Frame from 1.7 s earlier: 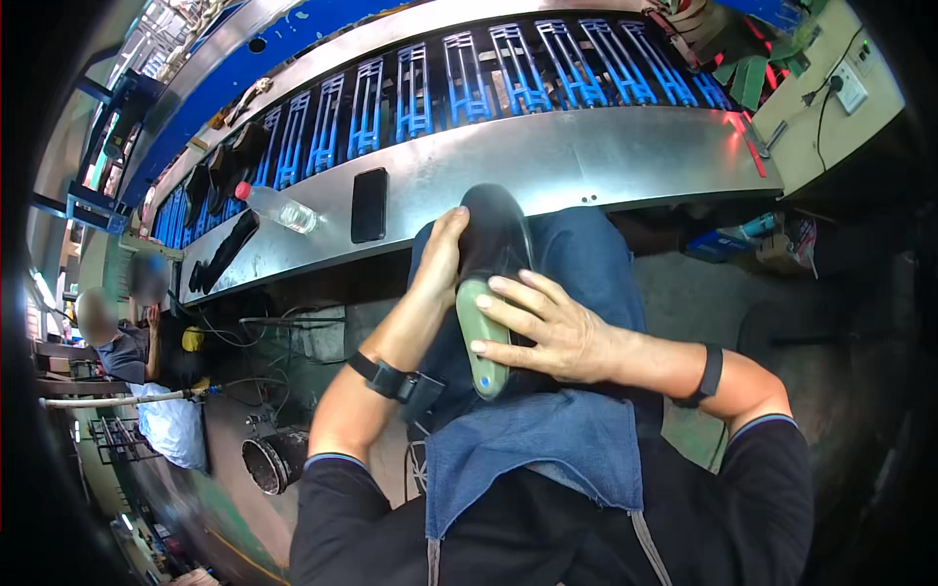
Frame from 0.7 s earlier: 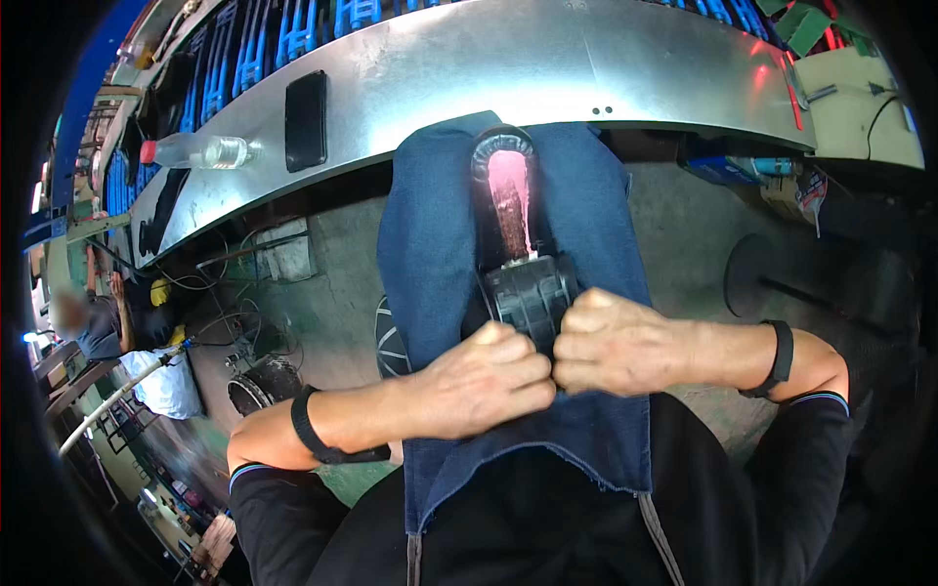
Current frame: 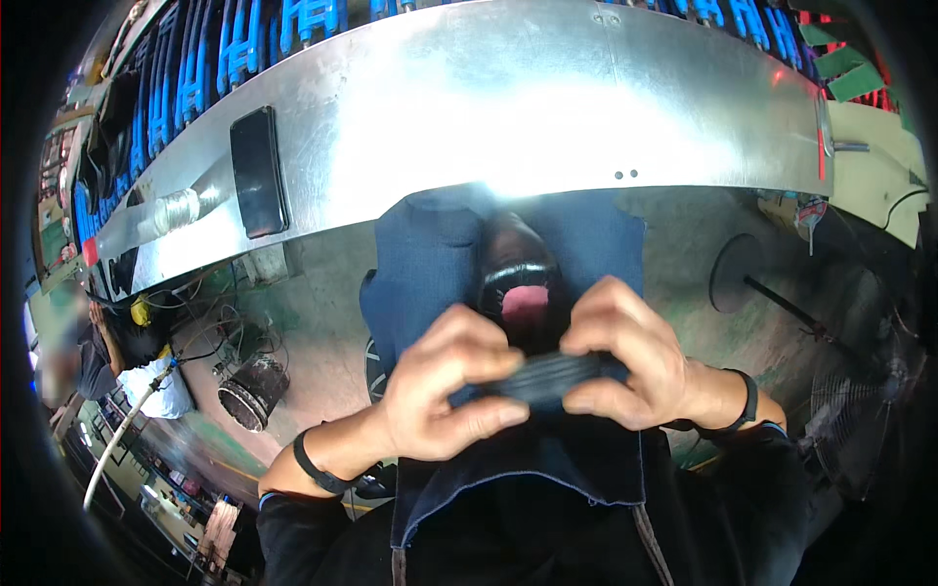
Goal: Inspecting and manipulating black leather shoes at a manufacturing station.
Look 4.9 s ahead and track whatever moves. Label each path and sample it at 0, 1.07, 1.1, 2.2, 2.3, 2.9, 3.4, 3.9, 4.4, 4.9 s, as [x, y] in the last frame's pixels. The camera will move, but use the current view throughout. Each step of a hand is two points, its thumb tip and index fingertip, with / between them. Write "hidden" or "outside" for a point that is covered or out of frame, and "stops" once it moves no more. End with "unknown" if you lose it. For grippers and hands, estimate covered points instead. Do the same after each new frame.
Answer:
black leather shoe on green last: [522, 315] [542, 480] [545, 484] [514, 413] [515, 396] [528, 333] [511, 334] [424, 366] [602, 280] [307, 7]
left hand: [521, 413]/[517, 373] [538, 518]/[551, 409] [534, 524]/[551, 411] [516, 410]/[471, 297] [522, 380]/[484, 284] [523, 272]/[486, 206] [504, 275]/[412, 202] [330, 361]/[347, 298] [582, 352]/[544, 266] outside
right hand: [564, 405]/[567, 354] [560, 515]/[523, 489] [565, 523]/[522, 489] [521, 435]/[530, 271] [528, 395]/[544, 244] [540, 269]/[511, 209] [512, 266]/[506, 189] [531, 390]/[524, 317] [695, 242]/[680, 191] [720, 8]/[719, 2]

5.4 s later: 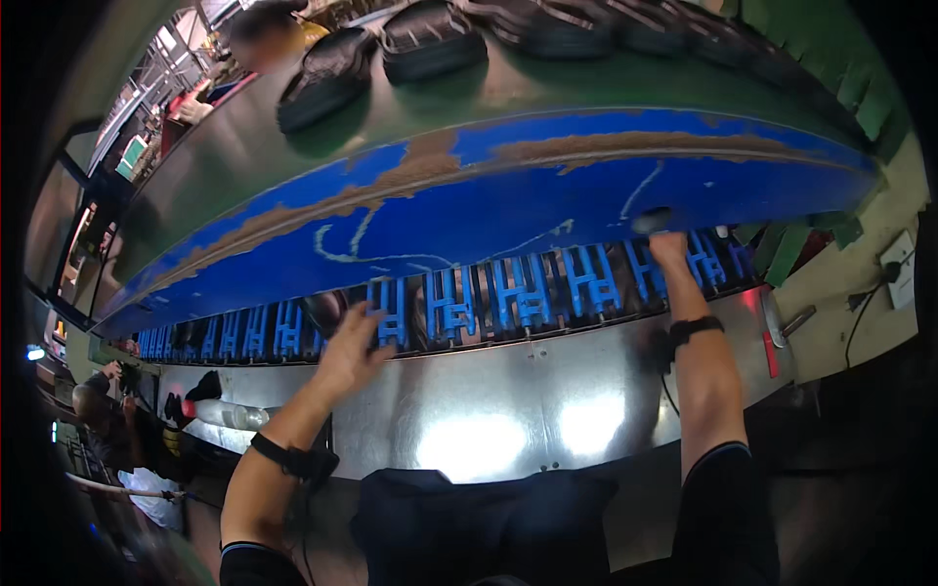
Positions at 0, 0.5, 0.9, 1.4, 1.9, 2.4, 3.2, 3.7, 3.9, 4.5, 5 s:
black leather shoe on green last: [655, 224] [613, 424] [644, 534] outside outside outside outside outside outside outside outside
black rubber sole: [325, 81] [295, 106] [379, 517] [423, 517] [423, 567] [438, 585] outside outside outside outside [492, 577]
left hand: [373, 357]/[368, 321] [258, 183]/[245, 154] outside [349, 500]/[351, 479] [325, 579]/[380, 552] outside outside outside outside outside outside
right hand: [637, 214]/[654, 201] [666, 459]/[665, 437] [663, 515]/[698, 490] outside/[556, 568] outside/[553, 571] outside outside outside outside outside outside

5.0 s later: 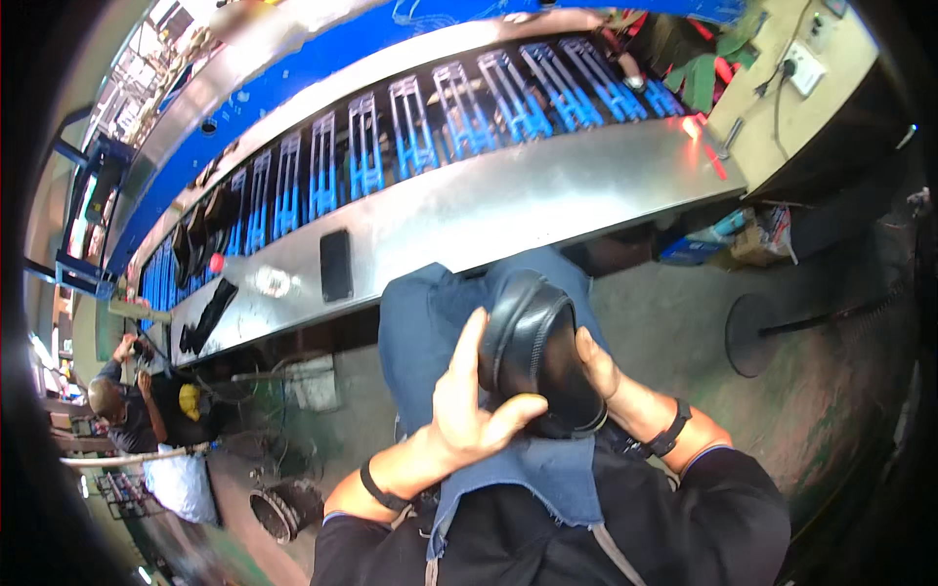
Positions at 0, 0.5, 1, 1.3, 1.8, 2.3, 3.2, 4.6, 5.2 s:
black leather shoe on green last: [548, 360] [561, 346] [561, 352] [565, 360] [416, 350] [452, 373] [465, 390] [511, 332] [495, 304]
black rubber sole: [501, 334] [516, 310] [527, 307] [541, 307] [441, 291] [455, 318] [457, 338] [511, 332] [510, 332]
left hand: [540, 400]/[469, 309] [518, 355]/[495, 268] [516, 367]/[514, 276] [535, 382]/[514, 292] [393, 332]/[396, 281] [448, 354]/[391, 266] [436, 335]/[400, 281] [471, 262]/[481, 263] [512, 375]/[502, 351]
right hand: [577, 326]/[518, 342] [584, 303]/[516, 311] [588, 301]/[524, 318] [592, 307]/[528, 310] [474, 391]/[467, 336] [454, 382]/[437, 278] [473, 379]/[447, 297] [486, 256]/[490, 260] [530, 356]/[528, 328]

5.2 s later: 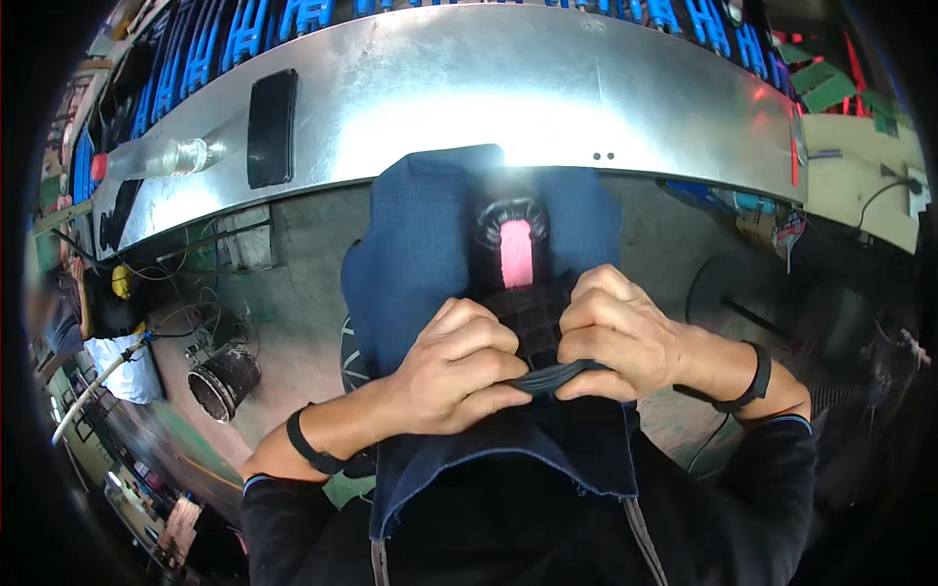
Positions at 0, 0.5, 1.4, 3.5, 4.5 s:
black leather shoe on green last: [519, 278] [513, 248] [545, 344] [605, 295] outside
black rubber sole: [536, 337] [517, 223] [577, 518] hidden hidden
black leather shoe on green last: hidden hidden hidden [831, 22] [726, 2]
left hand: [523, 398]/[519, 367] [503, 247]/[490, 223] [556, 527]/[607, 394] [501, 361]/[487, 297] outside
right hand: [561, 390]/[570, 351] [528, 241]/[541, 204] [640, 509]/[576, 445] [702, 315]/[686, 263] [728, 13]/[720, 13]

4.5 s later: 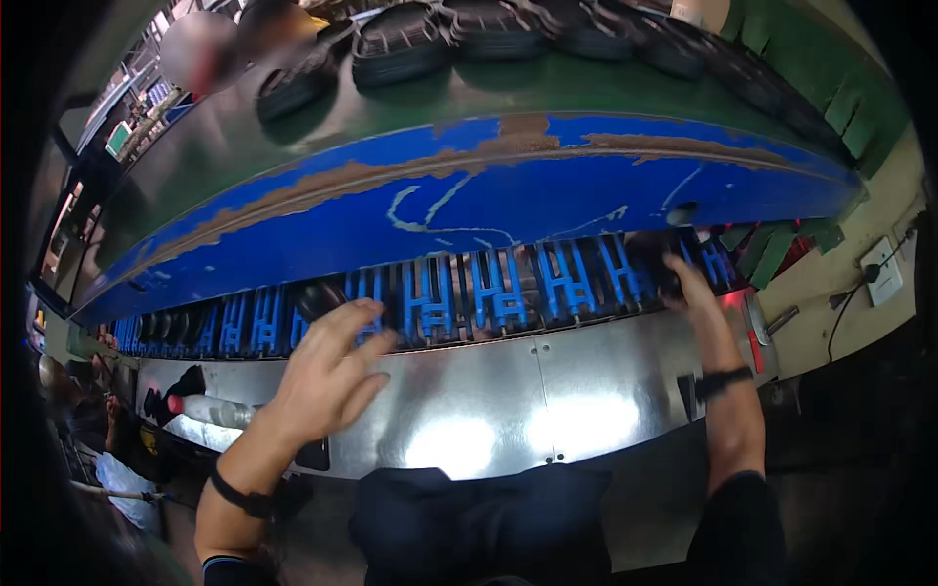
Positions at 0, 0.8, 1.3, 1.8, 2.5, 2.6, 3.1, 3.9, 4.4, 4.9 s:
black leather shoe on green last: [655, 264] outside outside outside hidden hidden hidden hidden hidden hidden
black rubber sole: [300, 81] [409, 569] [422, 547] outside outside outside outside outside outside outside
left hand: [370, 361]/[378, 316] outside [354, 503]/[366, 484] outside outside outside outside outside outside outside
right hand: [662, 264]/[660, 260] [663, 550]/[697, 518] [607, 563]/[569, 553] [590, 566]/[519, 569] outside outside outside outside outside outside

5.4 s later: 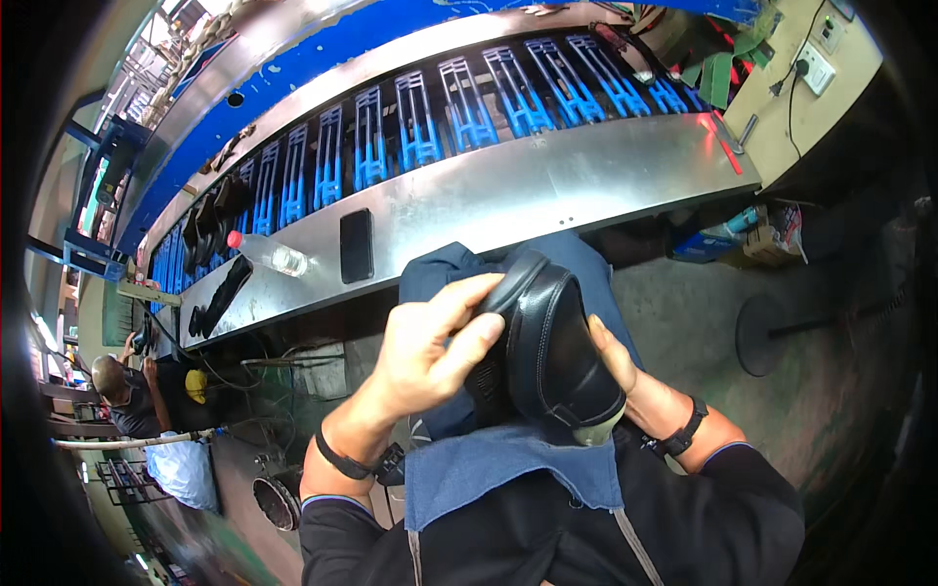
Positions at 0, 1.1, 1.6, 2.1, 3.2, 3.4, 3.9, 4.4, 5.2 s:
black leather shoe on green last: [564, 355] [585, 327] [417, 358] [465, 369] [492, 386] [494, 390] [501, 296] [524, 303] [509, 243]
black rubber sole: [506, 300] [542, 295] [423, 294] [448, 304] [458, 318] [452, 292] [492, 298] [524, 303] [521, 265]
left hand: [499, 328]/[497, 278] [540, 362]/[523, 284] [358, 342]/[421, 296] [437, 323]/[392, 260] [453, 330]/[429, 266] [446, 305]/[438, 275] [462, 247]/[477, 248] [492, 223]/[507, 230] [520, 285]/[511, 265]
right hand: [592, 309]/[530, 321] [604, 285]/[551, 288] [486, 391]/[478, 324] [483, 335]/[443, 281] [496, 343]/[452, 287] [497, 349]/[476, 289] [533, 363]/[488, 348] [527, 217]/[512, 224] [533, 275]/[535, 254]

